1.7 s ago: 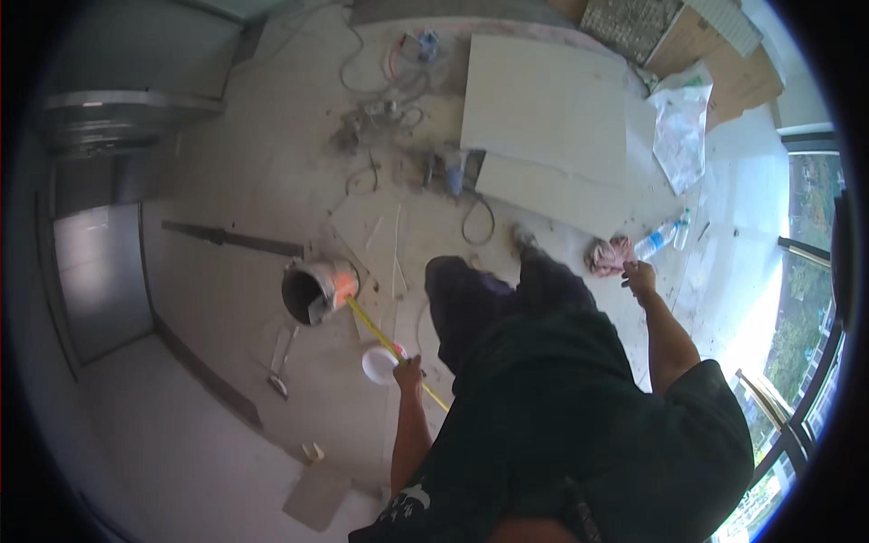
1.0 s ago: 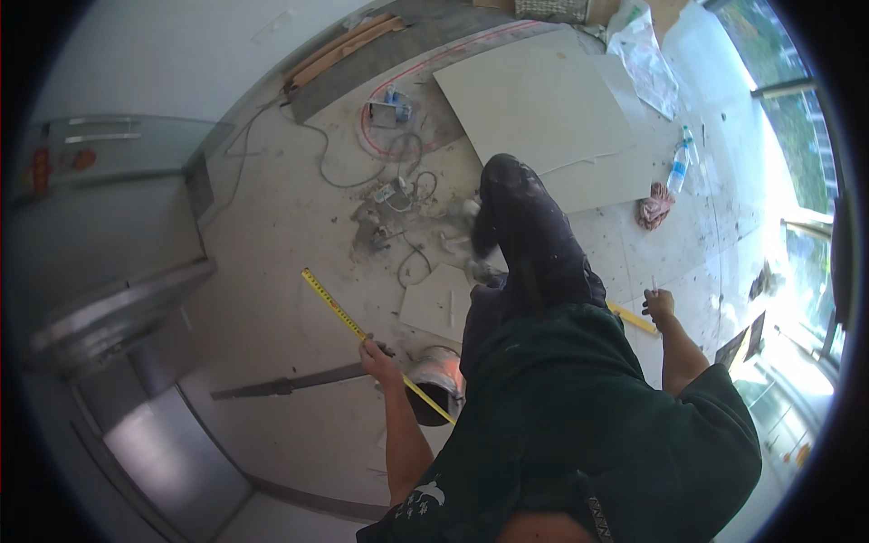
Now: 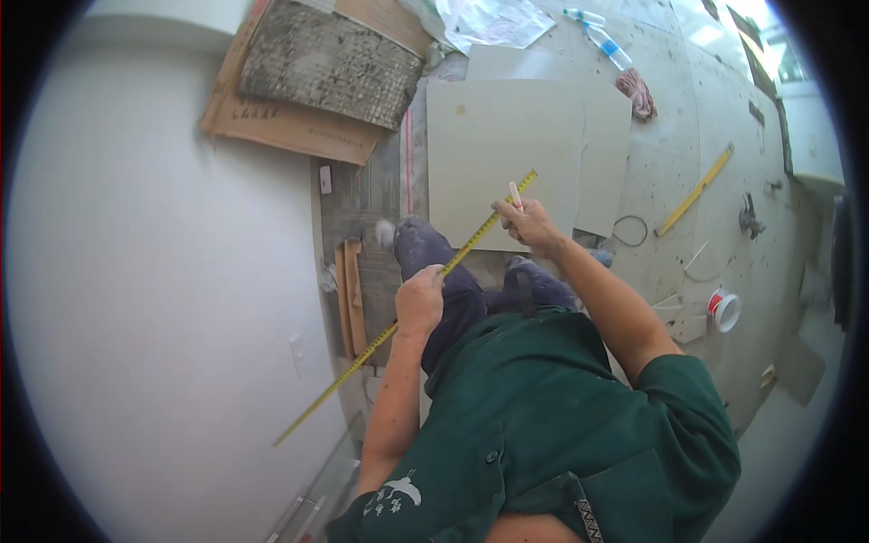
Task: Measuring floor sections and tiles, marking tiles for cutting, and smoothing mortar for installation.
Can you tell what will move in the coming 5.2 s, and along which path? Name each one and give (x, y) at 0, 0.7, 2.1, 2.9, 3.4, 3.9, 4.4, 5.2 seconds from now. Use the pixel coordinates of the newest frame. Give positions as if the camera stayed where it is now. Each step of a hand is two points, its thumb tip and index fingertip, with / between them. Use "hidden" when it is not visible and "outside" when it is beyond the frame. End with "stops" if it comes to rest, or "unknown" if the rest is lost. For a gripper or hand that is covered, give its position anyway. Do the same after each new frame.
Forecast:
yellow measuring tape strip: (445, 269) (415, 123) (442, 100) (442, 101) (450, 101) (435, 95) (436, 99) (446, 163)
white marker pen with red band: (516, 197) (531, 138) (519, 106) (534, 108) (541, 104) (537, 101) (534, 99) (536, 167)
left hand: (438, 274)/(438, 269) (398, 121)/(395, 125) (426, 100)/(426, 100) (422, 99)/(419, 99) (421, 98)/(419, 100) (417, 94)/(415, 94) (423, 99)/(422, 99) (418, 158)/(416, 158)
right hand: (500, 206)/(506, 220) (513, 130)/(530, 137) (512, 97)/(513, 101) (532, 99)/(529, 95) (530, 95)/(532, 97) (524, 91)/(525, 92) (526, 98)/(525, 97) (528, 158)/(531, 159)

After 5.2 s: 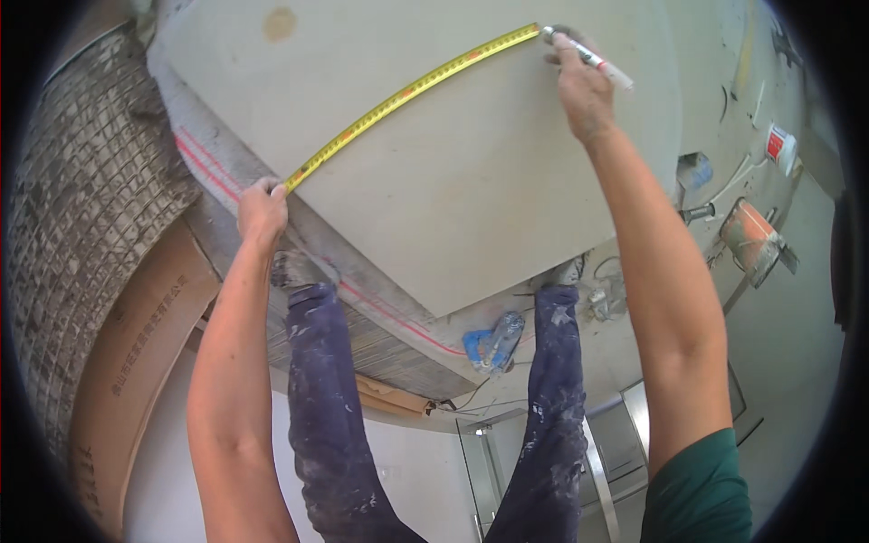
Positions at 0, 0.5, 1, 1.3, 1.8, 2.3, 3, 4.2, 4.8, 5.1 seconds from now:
yellow measuring tape strip: (339, 141) (402, 215) (411, 272) (412, 288) (438, 321) (450, 350) (122, 154) (194, 56) (195, 53) (213, 43)
white marker pen with red band: (588, 57) (613, 167) (618, 236) (616, 256) (622, 292) (581, 296) outside outside outside outside
left hand: (278, 186)/(277, 184) (350, 252)/(347, 249) (386, 285)/(381, 283) (396, 295)/(389, 294) (423, 323)/(417, 323) (419, 349)/(414, 344) (165, 97)/(167, 99) (180, 69)/(182, 68) (192, 64)/(192, 62) (193, 61)/(192, 61)
right hand: (558, 39)/(552, 35) (594, 147)/(587, 138) (605, 218)/(601, 208) (606, 239)/(603, 229) (612, 277)/(611, 268) (571, 288)/(570, 269) outside outside outside outside

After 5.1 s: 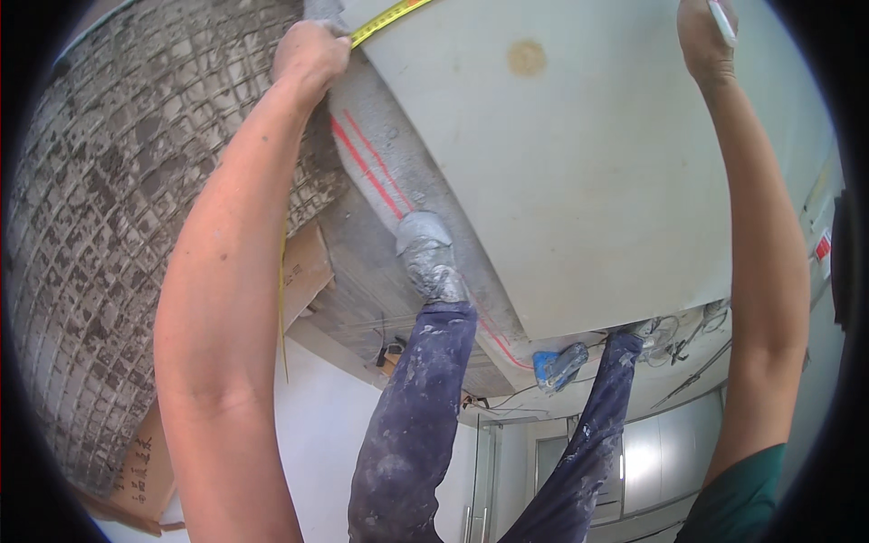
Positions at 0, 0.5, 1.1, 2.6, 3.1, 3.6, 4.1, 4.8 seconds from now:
yellow measuring tape strip: (373, 26) (366, 31) (372, 26) (595, 428) outside outside outside outside
white marker pen with red band: (721, 20) (727, 11) (732, 2) (714, 270) (685, 39) outside (710, 93) (664, 52)
left hand: (347, 40)/(338, 36) (330, 48)/(326, 45) (338, 45)/(337, 41) (527, 451)/(535, 444) unknown
right hand: outside outside outside (729, 265)/(727, 253) (683, 50)/(668, 60) outside (717, 59)/(675, 44) (665, 23)/(682, 23)

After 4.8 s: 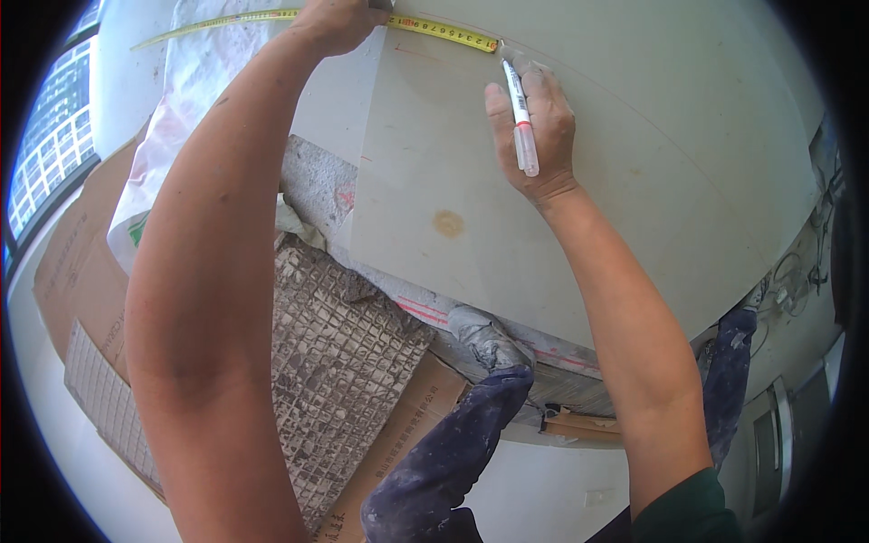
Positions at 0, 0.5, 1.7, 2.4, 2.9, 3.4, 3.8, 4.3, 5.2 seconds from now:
yellow measuring tape strip: (399, 22) (403, 36) (744, 468) hidden hidden hidden hidden hidden hidden
white marker pen with red band: (520, 115) (505, 128) hidden hidden hidden hidden hidden hidden hidden
left hand: (376, 19)/(378, 15) (385, 33)/(383, 27) (708, 489)/(703, 481) unknown

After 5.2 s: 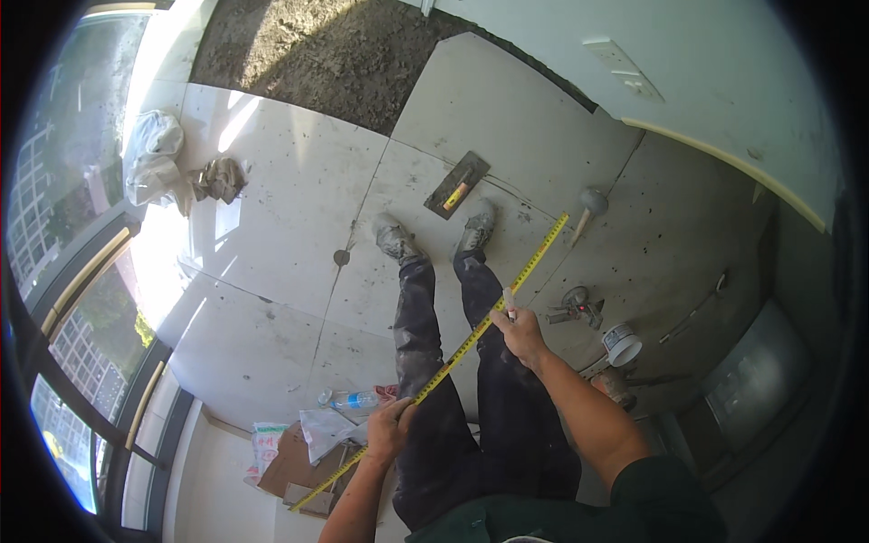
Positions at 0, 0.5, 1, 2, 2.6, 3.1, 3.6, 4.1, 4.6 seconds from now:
yellow measuring tape strip: (441, 373) (424, 366) (426, 374) (526, 443) (519, 486) (578, 452) (571, 488) (493, 493) (462, 477)
white marker pen with red band: (509, 303) (468, 308) (437, 337) (403, 407) (417, 486) (408, 473) (470, 476) (469, 472) (465, 462)
left hand: (414, 410)/(410, 402) (397, 416)/(393, 410) (422, 415)/(416, 407) (523, 457)/(522, 452) (522, 489)/(525, 483) (565, 459)/(566, 453) (569, 490)/(572, 485) (498, 497)/(498, 495) (461, 479)/(460, 477)
right hand: (492, 313)/(499, 327) (454, 317)/(461, 326) (426, 351)/(438, 351) (414, 405)/(421, 398) (428, 484)/(427, 482) (415, 471)/(412, 470) (479, 475)/(481, 474) (478, 476)/(482, 470) (464, 464)/(467, 465)

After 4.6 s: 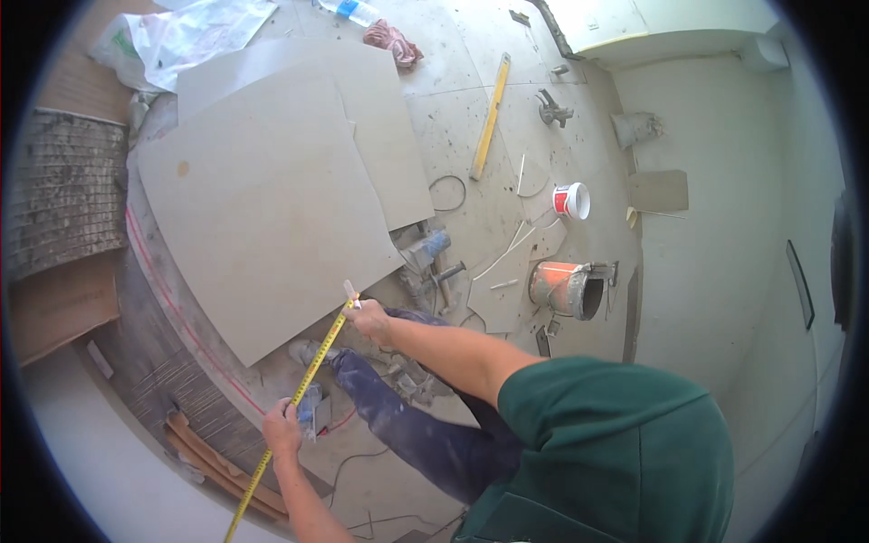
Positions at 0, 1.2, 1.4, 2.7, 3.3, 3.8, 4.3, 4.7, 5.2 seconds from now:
yellow measuring tape strip: (299, 394) (263, 368) (267, 368) (233, 352) (230, 347) (234, 348) (231, 349) (231, 350) (218, 334)
white marker pen with red band: (352, 295) (319, 316) (321, 315) (319, 292) (331, 281) (350, 276) (349, 297) (345, 295) (334, 273)
left hand: (290, 409)/(288, 404) (252, 379)/(251, 379) (256, 377)/(255, 378) (226, 354)/(225, 354) (224, 350)/(224, 348) (227, 350)/(220, 353) (220, 354)/(220, 357) (220, 354)/(220, 358) (208, 338)/(207, 340)
right hand: (340, 309)/(347, 318) (310, 327)/(312, 332) (313, 325)/(315, 330) (309, 301)/(310, 305) (320, 292)/(321, 295) (334, 282)/(332, 290) (335, 293)/(335, 286) (331, 290)/(331, 283) (320, 269)/(318, 264)

